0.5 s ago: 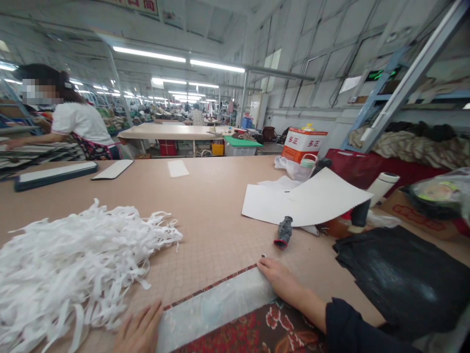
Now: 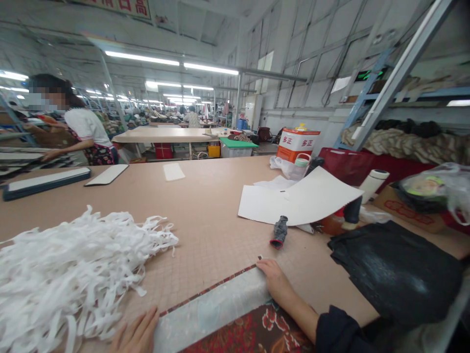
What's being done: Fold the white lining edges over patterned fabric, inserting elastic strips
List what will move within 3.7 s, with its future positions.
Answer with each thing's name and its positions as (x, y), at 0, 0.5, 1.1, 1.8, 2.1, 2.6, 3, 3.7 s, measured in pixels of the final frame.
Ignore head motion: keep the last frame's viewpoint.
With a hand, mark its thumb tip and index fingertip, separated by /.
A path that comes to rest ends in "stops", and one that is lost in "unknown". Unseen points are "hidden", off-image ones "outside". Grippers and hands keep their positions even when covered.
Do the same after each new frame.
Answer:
stack of red patterned fabric with white lining: (228, 329) (229, 329) outside outside outside outside (241, 342) (233, 311)
right hand: (267, 272)/(255, 267) (267, 271)/(255, 264) outside outside/(247, 325) outside outside (264, 306)/(248, 285) (243, 329)/(231, 315)

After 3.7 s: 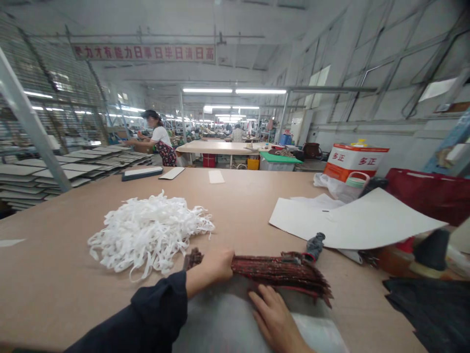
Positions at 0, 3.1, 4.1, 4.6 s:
stack of red patterned fabric with white lining: (253, 284) (260, 270) (250, 258) (248, 257)
left hand: (229, 265)/(232, 260) (255, 270)/(246, 262) (252, 231)/(251, 235) (244, 230)/(246, 231)
right hand: (260, 306)/(251, 290) (269, 286)/(261, 279) (257, 282)/(248, 265) (258, 276)/(250, 260)

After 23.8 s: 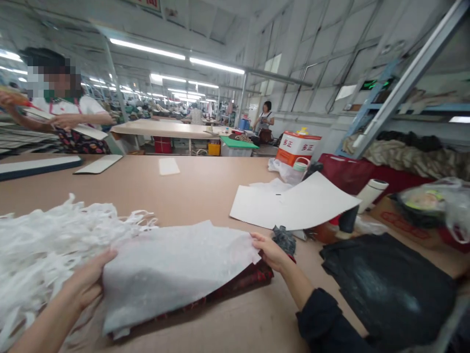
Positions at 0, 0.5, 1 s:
single patterned fabric panel with white backing: (180, 267) (178, 270) (182, 196)
left hand: (119, 253)/(123, 249) (138, 259)/(133, 252) (143, 193)/(139, 184)
right hand: (250, 245)/(246, 238) (243, 250)/(236, 241) (240, 214)/(237, 212)

